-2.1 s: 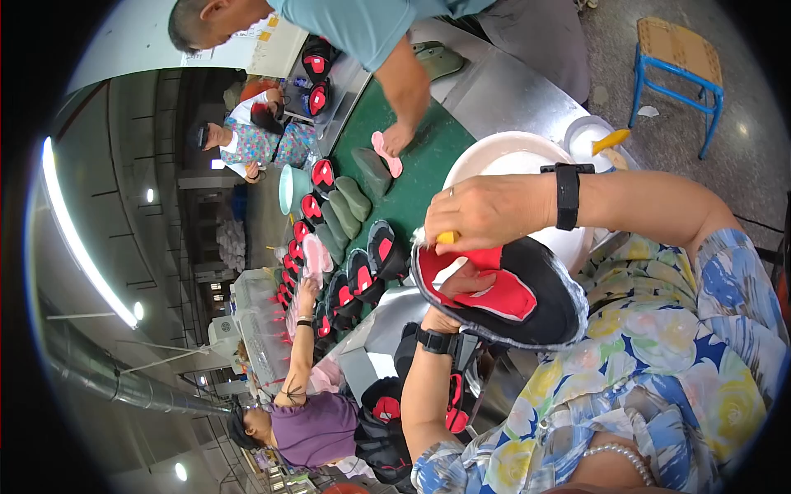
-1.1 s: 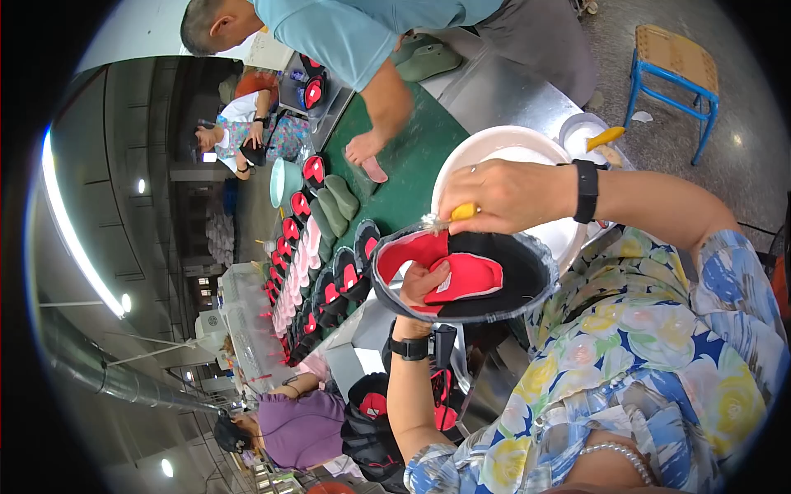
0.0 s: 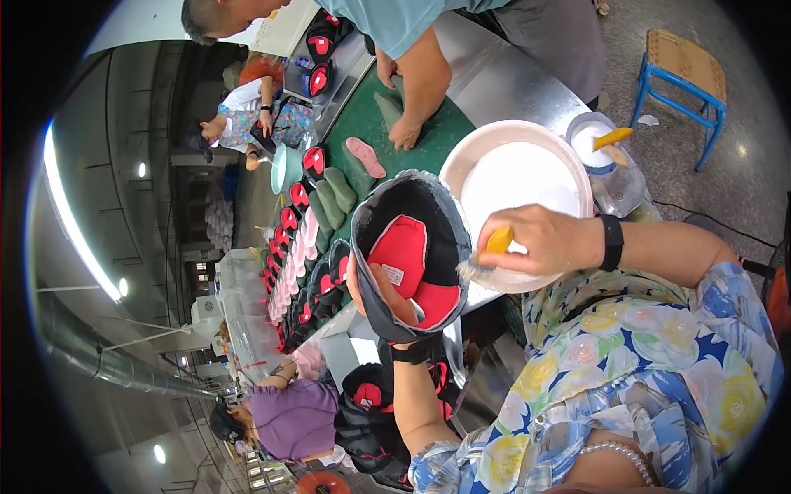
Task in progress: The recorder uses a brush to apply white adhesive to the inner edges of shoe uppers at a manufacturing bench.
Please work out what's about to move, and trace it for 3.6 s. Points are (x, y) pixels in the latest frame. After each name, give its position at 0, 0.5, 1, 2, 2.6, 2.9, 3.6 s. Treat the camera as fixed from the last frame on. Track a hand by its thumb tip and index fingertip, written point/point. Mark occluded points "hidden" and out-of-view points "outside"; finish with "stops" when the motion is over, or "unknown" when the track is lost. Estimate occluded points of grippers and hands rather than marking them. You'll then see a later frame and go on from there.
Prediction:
yellow-handled glue brush: (487, 252) (514, 184) (531, 173) (542, 174) (551, 180) (546, 198) (505, 244)
black shoe upper, red lining: (410, 256) (369, 240) (381, 196) (381, 216) stops
black shoe upper, red lining: (340, 263) (340, 263) (340, 263) (353, 225) (351, 241) stops
black shoe upper, red lining: hidden hidden hidden hidden (433, 356) (421, 355) (400, 344)
left hand: (372, 268)/(355, 257) (379, 261)/(368, 246) (420, 216)/(391, 207) (385, 230)/(389, 229) (408, 358)/(397, 329) (443, 377)/(437, 344) (339, 391)/(321, 380)
right hand: (485, 263)/(487, 243) (514, 182)/(518, 174) (532, 171)/(533, 164) (546, 165)/(542, 160) (552, 168)/(550, 164) (543, 190)/(544, 186) (507, 250)/(509, 237)

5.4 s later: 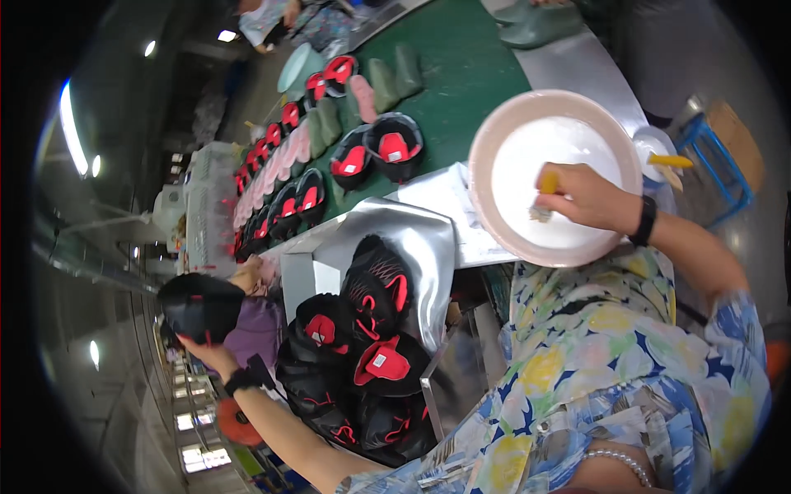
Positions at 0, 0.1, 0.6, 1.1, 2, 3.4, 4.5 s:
yellow-handled glue brush: (545, 195) (533, 205) (556, 133) (563, 110) (579, 126) (549, 164) (597, 163)
black shoe upper, red lining: (394, 144) (394, 144) (394, 144) (394, 144) (394, 144) (394, 144) (367, 148)
black shoe upper, red lining: (201, 308) (216, 296) (427, 227) (448, 162) (481, 216) (490, 230) (390, 137)
left hand: (207, 323)/(185, 315) (213, 320)/(191, 312) (405, 217)/(398, 175) (427, 167)/(417, 142) (452, 209)/(455, 189) (460, 209)/(458, 186) (398, 169)/(388, 163)
right hand: (543, 201)/(547, 191) (532, 212)/(533, 199) (553, 142)/(555, 128) (556, 109)/(573, 108) (577, 138)/(576, 124) (555, 183)/(555, 166) (602, 157)/(599, 153)

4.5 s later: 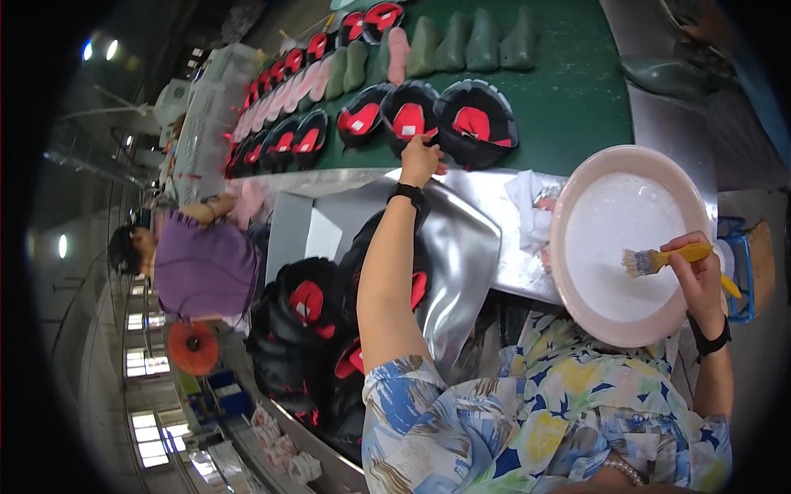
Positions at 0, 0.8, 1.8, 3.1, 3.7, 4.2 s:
yellow-handled glue brush: (665, 258) (674, 280) (593, 273) (653, 254) (636, 327) (665, 252)
black shoe upper, red lining: (410, 117) (384, 136) stops
black shoe upper, red lining: (402, 274) (402, 274) (391, 244) hidden hidden hidden
left hand: (437, 154)/(426, 141) (366, 215)/(363, 184) (366, 243)/(371, 212) unknown
right hand: (672, 257)/(670, 250) (684, 276)/(684, 268) (593, 283)/(597, 268) (657, 250)/(648, 245) (629, 337)/(642, 322) (661, 254)/(662, 241)

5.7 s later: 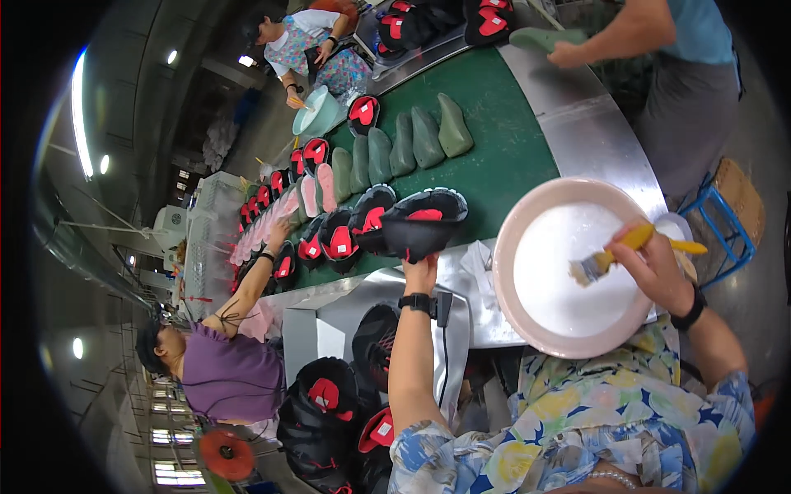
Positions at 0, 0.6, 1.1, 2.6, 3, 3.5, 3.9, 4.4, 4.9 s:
yellow-handled glue brush: (612, 253) (603, 257) (613, 262) (603, 219) (591, 254) (584, 331) (584, 258) (588, 267) (605, 242)
black shoe upper, red lining: (376, 343) (376, 343) (393, 342) (512, 261) (500, 244) (538, 357) (535, 328) (510, 320) (496, 308)
left hand: (416, 236)/(413, 228) (411, 267)/(411, 259) (413, 356)/(394, 334) (471, 265)/(469, 242) (476, 248)/(472, 228) (475, 294)/(470, 274) (471, 298)/(467, 279) (446, 296)/(442, 279) (434, 301)/(431, 286)
right hand: (616, 249)/(617, 243) (615, 226)/(610, 232) (618, 245)/(614, 246) (598, 220)/(607, 211) (588, 246)/(589, 249) (585, 344)/(589, 331) (582, 277)/(584, 256) (592, 285)/(596, 267) (598, 255)/(604, 234)

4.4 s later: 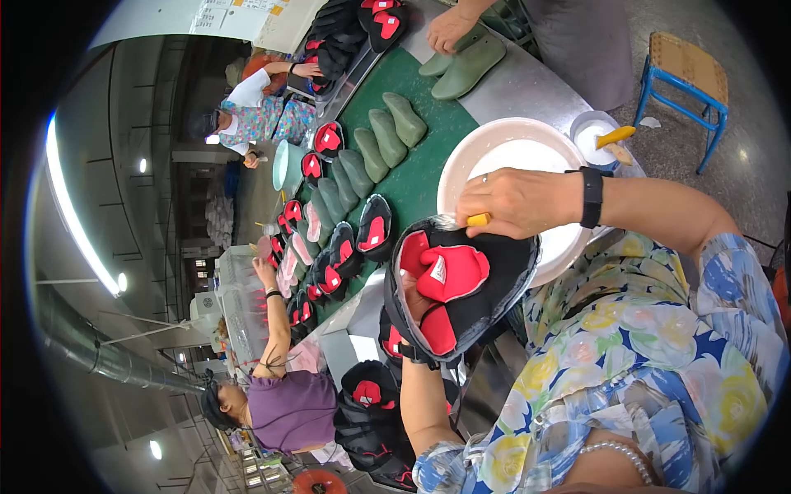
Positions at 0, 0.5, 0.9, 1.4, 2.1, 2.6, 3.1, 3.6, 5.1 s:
yellow-handled glue brush: (463, 221) (487, 190) (488, 279) (529, 192) (550, 189) (543, 215) (499, 227) (486, 170) (509, 194)
black shoe upper, red lining: (462, 285) (452, 280) (418, 257) (387, 215) (393, 212) stops
black shoe upper, red lining: (393, 338) (393, 338) (393, 338) (393, 338) (418, 341) (427, 325) (438, 310) (436, 288) (438, 203)
left hand: (407, 285)/(402, 273) (404, 292)/(401, 281) (397, 284)/(395, 275) (399, 236)/(381, 235) (413, 355)/(411, 363) (460, 346)/(448, 325) (435, 321)/(432, 296) (383, 279)/(382, 260) (415, 216)/(412, 200)
right hand: (475, 234)/(473, 218) (482, 205)/(486, 184) (495, 291)/(492, 274) (529, 188)/(530, 182) (543, 169)/(543, 168) (539, 205)/(539, 198) (498, 239)/(498, 222) (486, 184)/(485, 170) (495, 194)/(512, 197)

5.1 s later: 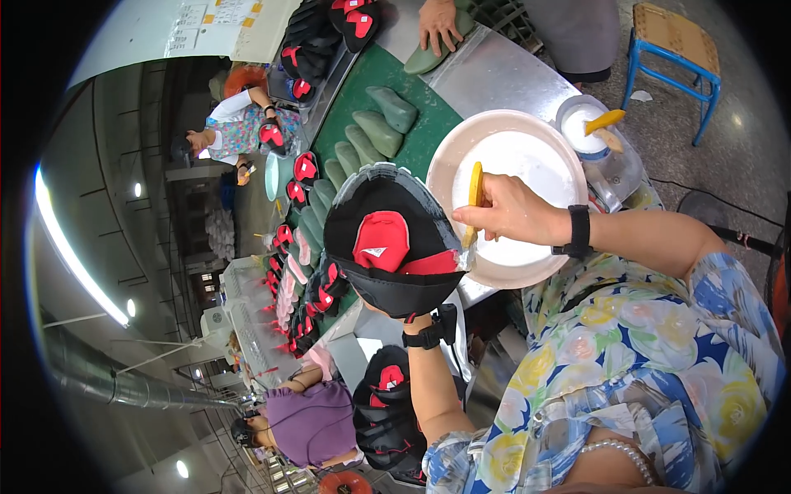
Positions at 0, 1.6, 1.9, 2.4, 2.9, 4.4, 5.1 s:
yellow-handled glue brush: (473, 212) (476, 181) (483, 168) (474, 196) (462, 175) (536, 190) (545, 194)
black shoe upper, red lining: (395, 241) (446, 292) (415, 275) (396, 235) (458, 267) (381, 218) (381, 218)
black shoe upper, red lining: hidden hidden hidden hidden hidden (408, 375) (427, 340)
left hand: (391, 236)/(388, 219) (377, 275)/(376, 256) (362, 276)/(358, 256) (382, 240)/(376, 216) (405, 248)/(413, 226) (395, 373)/(373, 373) (428, 323)/(420, 298)
right hand: (458, 215)/(478, 213) (479, 200)/(479, 183) (491, 192)/(486, 176) (478, 210)/(475, 194) (468, 191)/(465, 172) (535, 181)/(533, 174) (541, 193)/(542, 182)

